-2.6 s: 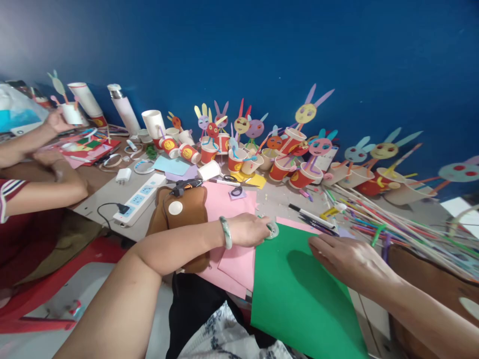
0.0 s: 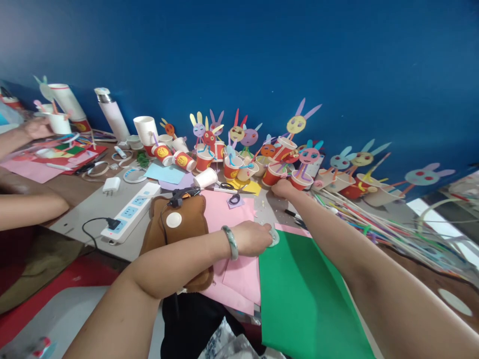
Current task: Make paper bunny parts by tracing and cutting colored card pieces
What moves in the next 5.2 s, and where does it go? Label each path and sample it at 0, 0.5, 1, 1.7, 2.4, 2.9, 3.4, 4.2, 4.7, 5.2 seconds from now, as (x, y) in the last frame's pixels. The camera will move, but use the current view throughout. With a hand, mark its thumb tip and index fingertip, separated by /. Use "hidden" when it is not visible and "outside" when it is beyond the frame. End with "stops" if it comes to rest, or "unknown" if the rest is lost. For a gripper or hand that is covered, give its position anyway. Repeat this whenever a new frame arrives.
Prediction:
white marker pen: hidden hidden hidden hidden hidden (216, 190) (212, 190) (295, 214) (284, 217) (286, 217)
dark brown marker cap: hidden hidden hidden hidden hidden hidden hidden (288, 208) (278, 209) (278, 209)
white paper cup: (207, 178) (207, 178) (207, 178) (207, 178) (207, 178) (191, 166) (184, 178) stops
left hand: (262, 243)/(261, 245) (262, 244)/(261, 246) (263, 245)/(262, 246) (261, 241)/(264, 243) (262, 240)/(262, 243) (260, 240)/(259, 245) (261, 239)/(262, 242) (266, 247)/(264, 248) (270, 244)/(262, 247) (274, 246)/(268, 241)

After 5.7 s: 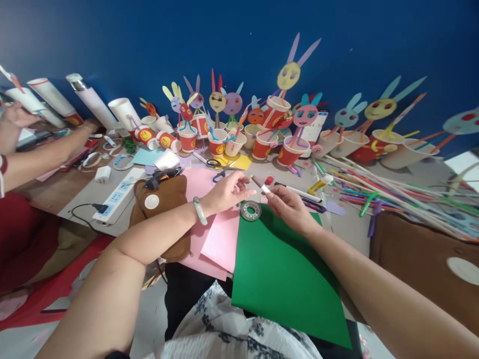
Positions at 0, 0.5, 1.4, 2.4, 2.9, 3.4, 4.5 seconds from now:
white marker pen: (264, 188) (262, 193) (262, 202) (266, 199) (297, 182) (272, 199) (285, 184)
dark brown marker cap: (257, 181) (253, 189) hidden hidden (251, 178) (248, 203) hidden
left hand: (256, 192)/(250, 186) (259, 185)/(253, 188) (260, 199)/(243, 203) (261, 193)/(244, 204) (254, 184)/(247, 194) (262, 210)/(258, 208) (237, 216)/(250, 203)
right hand: (265, 193)/(265, 197) (262, 198)/(272, 209) (264, 207)/(270, 208) (268, 204)/(276, 207) (275, 189)/(284, 192) (261, 205)/(258, 203) (280, 186)/(283, 186)

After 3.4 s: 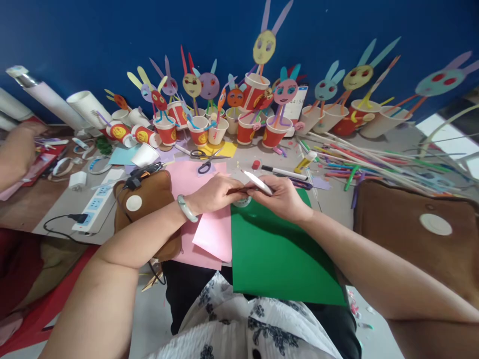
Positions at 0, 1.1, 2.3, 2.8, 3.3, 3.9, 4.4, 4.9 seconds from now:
white marker pen: (257, 182) (271, 166) (273, 165) (265, 178) (255, 182) stops
left hand: (249, 196)/(246, 194) (227, 205)/(238, 190) (223, 217)/(245, 204) (224, 217)/(246, 204) (227, 217)/(244, 206) (229, 197)/(237, 194) (236, 199)/(245, 198) (240, 202)/(246, 197)
right hand: (248, 190)/(245, 189) (266, 168)/(269, 168) (259, 184)/(264, 159) (252, 196)/(254, 179) (242, 204)/(246, 184) (241, 205)/(245, 182) (242, 205)/(244, 179) (242, 207)/(246, 178)

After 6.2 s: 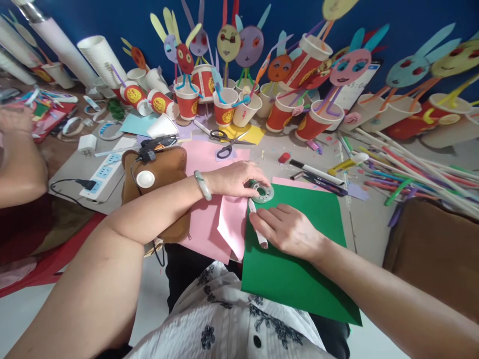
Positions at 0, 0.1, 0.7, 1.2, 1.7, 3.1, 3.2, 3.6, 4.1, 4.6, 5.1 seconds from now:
white marker pen: (257, 224) (257, 223) (257, 220) (263, 224) (283, 217) (301, 181) (301, 180) (299, 176) (296, 172) (290, 166) (278, 159)
left hand: (258, 193)/(271, 193) (259, 194)/(271, 192) (259, 194)/(271, 193) (259, 195)/(271, 193) (261, 197)/(271, 193) (262, 195)/(271, 192) (261, 195)/(271, 192) (262, 195)/(270, 192) (261, 194)/(271, 190) (257, 193)/(259, 187) (260, 194)/(259, 189)
right hand: (256, 221)/(255, 220) (257, 220)/(255, 220) (257, 217)/(256, 219) (265, 219)/(266, 228) (271, 211)/(270, 215) (292, 184)/(293, 185) (292, 182)/(293, 184) (288, 176)/(290, 180) (284, 169)/(286, 179) (278, 166)/(283, 178) (265, 164)/(272, 173)

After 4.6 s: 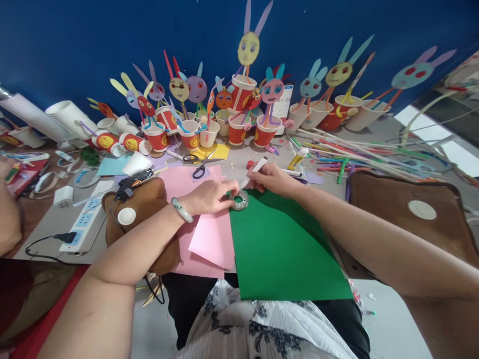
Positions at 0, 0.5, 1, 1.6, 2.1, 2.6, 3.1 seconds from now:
small clear tape roll: (239, 200) (239, 199) (239, 199) (240, 199) (240, 199) (239, 199) (230, 178)
white marker pen: (253, 173) (242, 169) (229, 169) (225, 172) (262, 177) (265, 183) (265, 184)
left hand: (233, 202)/(233, 197) (236, 202)/(234, 198) (234, 202)/(236, 195) (233, 202)/(236, 196) (235, 203)/(237, 196) (240, 211)/(243, 193) (233, 184)/(225, 169)
right hand: (244, 174)/(251, 183) (232, 175)/(241, 181) (224, 179)/(238, 184) (220, 184)/(234, 186) (256, 184)/(245, 177) (259, 197)/(249, 191) (260, 198)/(251, 193)

